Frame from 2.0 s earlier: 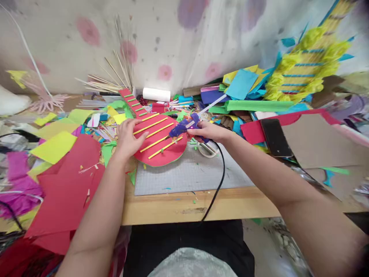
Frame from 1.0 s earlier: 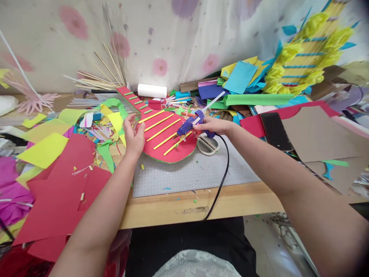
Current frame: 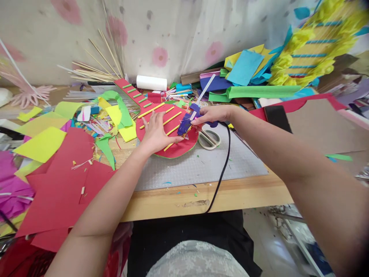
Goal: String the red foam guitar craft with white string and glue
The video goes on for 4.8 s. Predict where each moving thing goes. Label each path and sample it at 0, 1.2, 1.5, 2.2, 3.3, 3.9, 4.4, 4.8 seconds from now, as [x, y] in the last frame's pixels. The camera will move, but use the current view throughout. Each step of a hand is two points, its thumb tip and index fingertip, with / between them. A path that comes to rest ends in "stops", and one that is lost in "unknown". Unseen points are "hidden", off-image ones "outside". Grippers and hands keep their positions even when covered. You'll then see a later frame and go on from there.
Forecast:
blue hot glue gun: [191, 119] [191, 119] [200, 115] [219, 117] [223, 118] stops
left hand: [182, 139]/[168, 111] [181, 139]/[166, 113] [179, 139]/[164, 115] [158, 114]/[147, 102] [134, 128]/[131, 122] [178, 131]/[179, 125] [179, 133]/[181, 130] [178, 134]/[180, 131]
right hand: [191, 126]/[190, 121] [193, 123]/[193, 117] [200, 121]/[200, 121] [212, 121]/[216, 123] [195, 118]/[191, 115] [186, 129]/[181, 126] [185, 130]/[184, 130] [185, 131]/[185, 133]

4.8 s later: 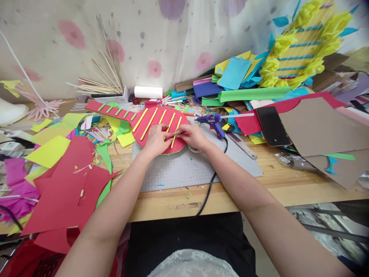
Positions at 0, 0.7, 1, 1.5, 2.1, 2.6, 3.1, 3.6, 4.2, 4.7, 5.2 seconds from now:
red foam guitar with yellow strips: [157, 127] [157, 126] [157, 126] [158, 127] [158, 127] [158, 127] [151, 128] [147, 130] stops
left hand: [172, 138]/[174, 135] [172, 139]/[173, 137] [172, 139]/[173, 136] [172, 139]/[173, 136] [172, 138]/[174, 137] [171, 138]/[173, 136] [155, 134]/[162, 133] [147, 136]/[154, 131] stops
right hand: [177, 135]/[178, 137] [178, 136]/[176, 138] [181, 138]/[175, 133] [177, 136]/[178, 138] [177, 136]/[178, 139] [180, 134]/[179, 137] [190, 131]/[188, 128] [189, 133]/[186, 130] [164, 134]/[162, 133] [166, 137]/[163, 136] [165, 139]/[163, 136]

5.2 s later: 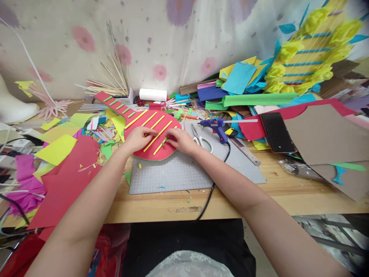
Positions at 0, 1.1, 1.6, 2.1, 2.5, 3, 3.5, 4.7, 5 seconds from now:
blue hot glue gun: [215, 125] [215, 125] [214, 124] [201, 124] [189, 131] stops
left hand: [152, 136]/[159, 135] [159, 125]/[157, 124] [161, 123]/[158, 127] [163, 130]/[160, 129] stops
right hand: [168, 141]/[166, 139] [190, 137]/[192, 136] [207, 130]/[212, 129] [195, 128]/[196, 135] [182, 135]/[186, 140] stops

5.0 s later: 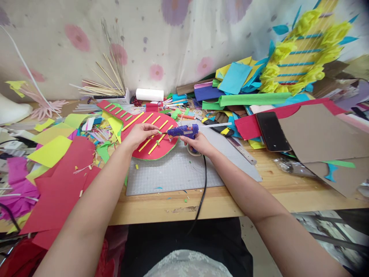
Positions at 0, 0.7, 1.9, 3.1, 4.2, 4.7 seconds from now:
blue hot glue gun: [186, 132] [186, 131] [185, 131] [210, 125] stops
small green foam piece: [161, 133] [161, 133] [161, 132] [161, 126] [170, 131] [164, 137]
left hand: [161, 132]/[159, 130] [161, 132]/[159, 130] [160, 132]/[160, 130] [161, 127]/[161, 125] [169, 131]/[175, 116] [153, 129]/[157, 125]
right hand: [179, 137]/[184, 141] [179, 135]/[182, 139] [179, 136]/[183, 140] [204, 128]/[206, 129] [169, 135]/[174, 124] [164, 137]/[165, 135]

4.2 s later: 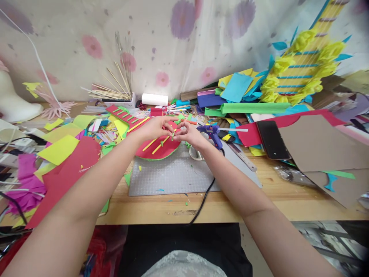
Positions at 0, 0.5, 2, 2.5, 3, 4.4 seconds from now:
small green foam piece: [174, 135] [168, 140] [166, 145] [167, 145] [167, 144] hidden
left hand: [173, 135]/[180, 120] [158, 132]/[161, 128] [159, 136]/[164, 132] [159, 136]/[163, 132] [159, 136]/[163, 132] [158, 139]/[166, 136]
right hand: [173, 139]/[178, 129] [168, 140]/[169, 139] [168, 145]/[169, 145] [168, 147]/[168, 143] [168, 145]/[168, 145] [188, 129]/[185, 130]

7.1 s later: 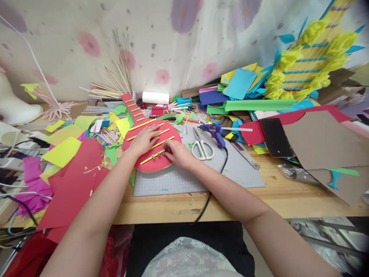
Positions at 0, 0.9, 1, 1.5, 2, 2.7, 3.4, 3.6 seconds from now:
blue hot glue gun: [214, 131] [214, 131] [214, 131] [214, 131] [214, 131] [196, 128] [189, 131] [189, 132]
left hand: [158, 137]/[163, 132] [155, 136]/[156, 132] [154, 135]/[154, 131] [173, 129]/[172, 124] [168, 123]/[164, 127] [161, 127]/[160, 128] [160, 130]/[160, 132] [160, 130]/[160, 131]
right hand: [165, 153]/[163, 151] [178, 139]/[183, 133] [178, 134]/[183, 127] [176, 133]/[179, 125] [208, 145]/[215, 150] [190, 132]/[190, 136] [181, 135]/[186, 141] [181, 136]/[186, 141]

